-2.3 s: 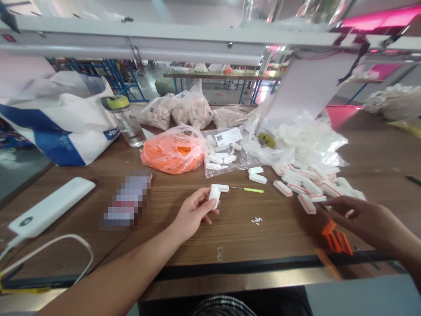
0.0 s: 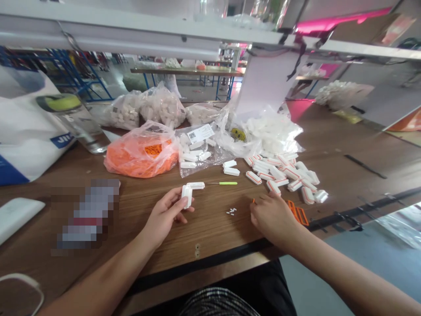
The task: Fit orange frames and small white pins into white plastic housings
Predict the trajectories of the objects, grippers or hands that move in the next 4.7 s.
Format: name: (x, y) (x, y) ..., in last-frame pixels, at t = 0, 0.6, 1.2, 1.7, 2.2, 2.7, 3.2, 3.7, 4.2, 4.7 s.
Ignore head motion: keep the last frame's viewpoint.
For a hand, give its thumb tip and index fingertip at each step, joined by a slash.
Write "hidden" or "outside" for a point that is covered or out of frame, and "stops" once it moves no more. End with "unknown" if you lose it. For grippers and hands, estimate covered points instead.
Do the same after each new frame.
white plastic housing: (187, 196) (195, 206) (195, 205) (196, 206) (196, 203) (196, 204) (198, 205) (198, 205) (193, 201) (194, 202)
orange plastic frame: (254, 203) (195, 196) (199, 203) (199, 202) (200, 200) (200, 202) (201, 204) (201, 205) (194, 199) (195, 201)
left hand: (189, 197)/(190, 191) (197, 208)/(201, 202) (199, 207)/(201, 203) (200, 210)/(201, 202) (202, 209)/(201, 201) (203, 212)/(202, 204) (204, 213)/(201, 202) (205, 214)/(202, 203) (195, 202)/(195, 199) (195, 203)/(195, 199)
right hand: (255, 209)/(257, 216) (204, 206)/(203, 209) (205, 215)/(203, 221) (202, 210)/(202, 214) (202, 204)/(201, 195) (203, 208)/(196, 198) (203, 205)/(201, 194) (201, 209)/(199, 196) (205, 207)/(202, 208) (204, 211)/(204, 214)

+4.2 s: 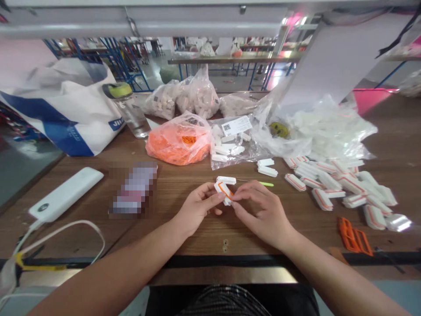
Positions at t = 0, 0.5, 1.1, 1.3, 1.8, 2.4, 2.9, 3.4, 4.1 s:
white plastic housing: (224, 193) (225, 194) (225, 193) (225, 193) (226, 195) (226, 198) (228, 200) (230, 204) (229, 205)
orange plastic frame: (225, 191) (225, 193) (225, 193) (225, 193) (226, 195) (226, 197) (228, 200) (230, 204) (229, 205)
left hand: (226, 195)/(225, 191) (226, 196)/(225, 192) (226, 196)/(227, 190) (228, 195)/(228, 189) (229, 200)/(231, 186) (229, 203)/(231, 189) (231, 207)/(234, 191) (232, 212)/(235, 189) (226, 199)/(232, 192)

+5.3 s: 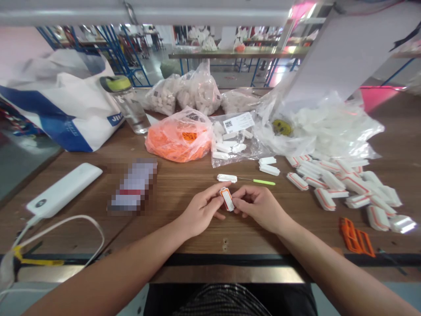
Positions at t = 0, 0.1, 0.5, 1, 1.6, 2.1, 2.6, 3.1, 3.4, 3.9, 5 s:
white plastic housing: (228, 199) (228, 199) (231, 196) (339, 154) hidden hidden hidden hidden hidden hidden hidden
white plastic housing: hidden hidden hidden hidden (242, 147) (241, 195) (233, 200) (232, 203) (231, 206) stops
small white pin: hidden hidden hidden hidden hidden hidden hidden hidden hidden (271, 211) (231, 206)
left hand: (225, 197)/(232, 184) (224, 195)/(231, 185) (226, 193)/(229, 183) (233, 207)/(237, 199) (231, 209)/(234, 205) (235, 212)/(232, 186) (229, 206)/(230, 197) (228, 208)/(227, 203) (226, 211)/(228, 206) stops
right hand: (232, 203)/(233, 205) (231, 201)/(232, 205) (230, 203)/(227, 197) (318, 155)/(314, 159) (247, 148)/(241, 146) (249, 196)/(242, 197) (241, 207)/(236, 198) (262, 192)/(253, 190) (275, 206)/(272, 211) (278, 207)/(273, 212) (233, 206)/(233, 211)

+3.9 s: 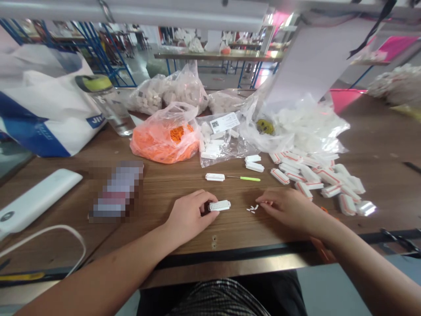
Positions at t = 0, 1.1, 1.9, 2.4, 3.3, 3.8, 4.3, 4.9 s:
small white pin: (257, 206) (219, 204) hidden hidden hidden hidden hidden hidden
small white pin: hidden hidden hidden hidden (254, 208) (216, 205) hidden hidden
right hand: (263, 202)/(258, 207) (221, 204)/(221, 209) (219, 208)/(219, 213) (248, 190)/(247, 197) (259, 206)/(260, 212) (216, 205)/(219, 211) (219, 209)/(220, 213) (253, 204)/(252, 210)

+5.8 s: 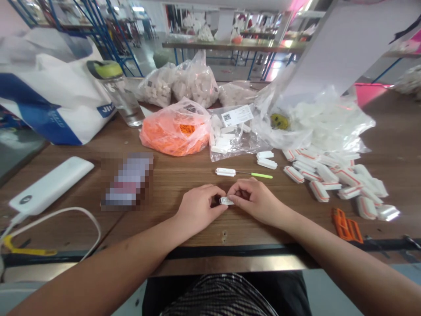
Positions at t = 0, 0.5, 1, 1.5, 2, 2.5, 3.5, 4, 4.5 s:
small white pin: hidden hidden hidden hidden (263, 205) (264, 204) (226, 199) hidden hidden
right hand: (229, 197)/(230, 202) (231, 197)/(231, 201) (231, 197)/(230, 202) (230, 200)/(229, 205) (266, 198)/(265, 206) (268, 202)/(265, 207) (227, 199)/(231, 204) (230, 205)/(230, 209) (264, 204)/(264, 210)

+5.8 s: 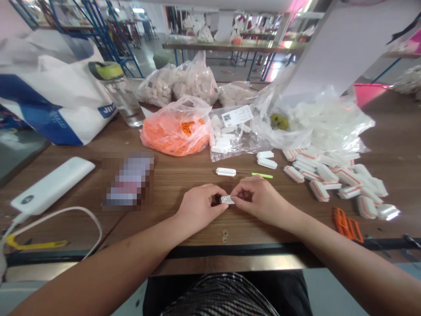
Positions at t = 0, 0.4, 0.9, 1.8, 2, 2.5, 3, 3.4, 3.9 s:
small white pin: (265, 208) (265, 208) (265, 208) (265, 207) (261, 204) (228, 198) hidden hidden hidden
right hand: (234, 197)/(234, 203) (232, 197)/(234, 205) (269, 198)/(273, 209) (272, 206)/(274, 218) (265, 205)/(264, 210) (230, 199)/(233, 204) (232, 198)/(234, 206) (233, 198)/(234, 205) (233, 204)/(230, 207)

